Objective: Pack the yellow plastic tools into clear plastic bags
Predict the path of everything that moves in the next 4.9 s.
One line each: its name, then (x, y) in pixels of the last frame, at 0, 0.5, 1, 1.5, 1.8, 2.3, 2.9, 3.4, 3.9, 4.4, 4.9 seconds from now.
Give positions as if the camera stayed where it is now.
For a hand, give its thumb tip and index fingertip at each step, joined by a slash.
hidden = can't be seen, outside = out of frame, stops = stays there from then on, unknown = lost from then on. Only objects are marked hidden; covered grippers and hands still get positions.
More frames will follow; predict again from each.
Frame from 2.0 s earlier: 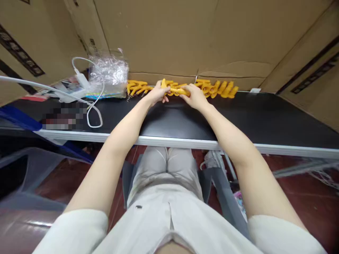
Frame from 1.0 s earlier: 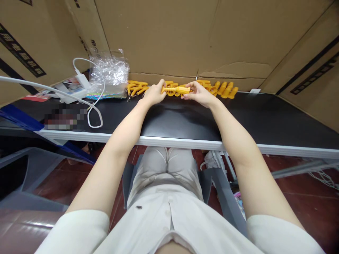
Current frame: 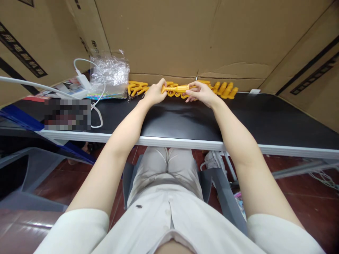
right hand: (182, 90)/(185, 89) (190, 73)/(181, 92) (191, 73)/(182, 94) (190, 72)/(185, 94) (184, 89)/(184, 82) (181, 85)/(185, 88) (181, 82)/(186, 89) (182, 80)/(185, 89) (181, 79)/(185, 88) (181, 79)/(186, 88) (183, 82)/(188, 89)

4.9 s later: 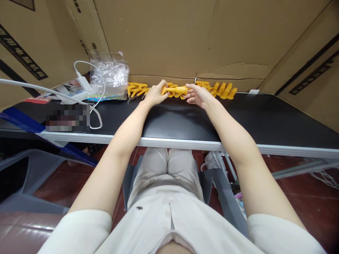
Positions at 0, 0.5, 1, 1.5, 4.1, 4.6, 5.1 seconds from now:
yellow T-handle corkscrew: (167, 90) (194, 71) (190, 85) (191, 86) (191, 86) hidden hidden
yellow plastic corkscrew sleeve: (181, 90) (206, 79) (199, 88) (201, 91) (201, 91) hidden hidden
yellow T-handle corkscrew: hidden hidden (135, 90) (135, 90) (137, 86) (147, 78) (152, 78)
yellow plastic corkscrew sleeve: (233, 92) (233, 92) (233, 92) (234, 91) (227, 82) (187, 83) (179, 90)
left hand: (167, 95)/(168, 88) (166, 95)/(168, 88) (166, 96)/(167, 98) (166, 96)/(167, 99) (147, 88)/(143, 87) (156, 79)/(151, 75) (160, 79)/(153, 74)
right hand: (183, 83)/(187, 90) (197, 76)/(201, 76) (196, 91)/(196, 89) (219, 88)/(220, 81) (225, 84)/(226, 80) (187, 90)/(186, 80) (178, 97)/(177, 88)

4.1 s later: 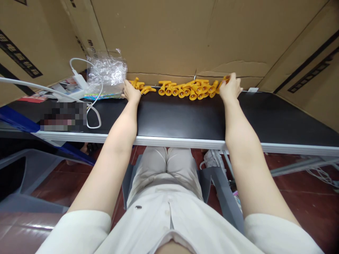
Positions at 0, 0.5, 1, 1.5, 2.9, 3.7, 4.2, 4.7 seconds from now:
yellow T-handle corkscrew: (135, 84) (145, 75) (150, 76) (165, 86) stops
yellow plastic corkscrew sleeve: (226, 80) (186, 81) (177, 88) (182, 87) stops
left hand: (146, 86)/(142, 85) (154, 77)/(149, 73) (158, 77)/(151, 72) (166, 79)/(167, 82) (163, 95)/(168, 86) (167, 93)/(170, 83) (170, 92)/(170, 85) (169, 92)/(169, 86)
right hand: (224, 82)/(225, 78) (186, 88)/(185, 78) (177, 95)/(176, 87) (180, 94)/(179, 85) (181, 84)/(183, 89) (186, 75)/(184, 88) (185, 74)/(184, 89) (182, 84)/(183, 84)

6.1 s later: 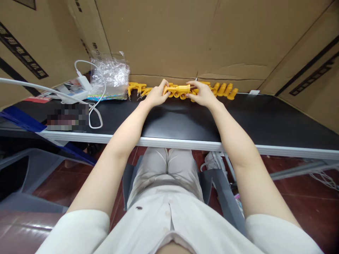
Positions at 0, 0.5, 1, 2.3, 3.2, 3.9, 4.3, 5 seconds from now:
yellow T-handle corkscrew: (168, 89) (169, 89) (169, 89) (190, 80) (191, 85) stops
yellow plastic corkscrew sleeve: (184, 89) (184, 89) (184, 89) (198, 85) (195, 91) stops
left hand: (169, 94)/(169, 88) (169, 94)/(170, 88) (168, 94)/(170, 87) (169, 99)/(172, 83) (168, 99)/(171, 87) (168, 99)/(170, 100) (157, 93)/(161, 90) (150, 98)/(148, 97)
right hand: (183, 97)/(182, 84) (181, 97)/(182, 86) (181, 95)/(183, 90) (189, 93)/(186, 85) (194, 89)/(197, 75) (220, 98)/(227, 95) (221, 99)/(227, 96) (226, 96)/(228, 94)

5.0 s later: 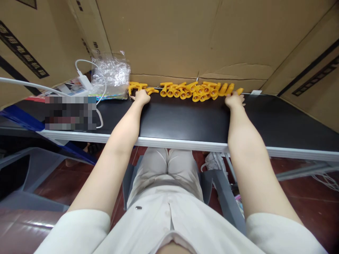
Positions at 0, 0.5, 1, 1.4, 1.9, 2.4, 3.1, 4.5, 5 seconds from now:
yellow T-handle corkscrew: (141, 87) (146, 81) (150, 72) (150, 75) (153, 77) (166, 85) (169, 90) (168, 88) (169, 87)
yellow plastic corkscrew sleeve: (238, 92) (229, 74) (179, 92) (178, 92) (180, 91) (184, 88) stops
left hand: (151, 98)/(149, 96) (146, 88)/(141, 80) (157, 79)/(149, 72) (163, 78)/(154, 71) (164, 80)/(156, 70) (173, 85)/(166, 76) (167, 97)/(168, 91) (166, 95)/(168, 88) (167, 94)/(169, 86)
right hand: (228, 96)/(230, 94) (215, 79)/(219, 77) (177, 98)/(178, 92) (173, 98)/(177, 92) (175, 96)/(177, 91) (180, 93)/(181, 87) (181, 92)/(183, 81) (185, 83)/(188, 89) (189, 72)/(185, 89)

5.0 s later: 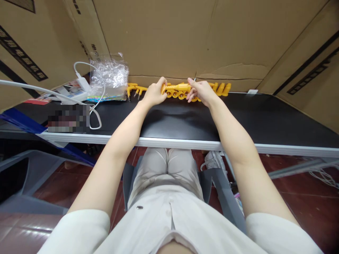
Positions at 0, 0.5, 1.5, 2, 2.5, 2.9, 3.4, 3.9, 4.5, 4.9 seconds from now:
yellow T-handle corkscrew: (167, 87) (164, 87) (165, 87) (166, 87) (167, 87) (167, 88) (175, 88) (198, 67) (180, 70) (178, 84)
yellow plastic corkscrew sleeve: (183, 87) (181, 87) (182, 87) (183, 87) (183, 88) (183, 88) (192, 85) (206, 74) (186, 80) (185, 89)
left hand: (165, 95)/(167, 87) (164, 94)/(164, 87) (166, 92)/(166, 85) (168, 91)/(166, 85) (167, 92)/(167, 86) (166, 94)/(168, 86) (167, 95)/(167, 80) (165, 97)/(167, 98) stops
right hand: (186, 73)/(183, 89) (177, 90)/(181, 82) (179, 87)/(185, 88) (181, 79)/(186, 88) (183, 74)/(184, 90) (183, 76)/(184, 87) (193, 70)/(191, 82) (194, 76)/(197, 69) (183, 82)/(183, 75) (186, 84)/(187, 79)

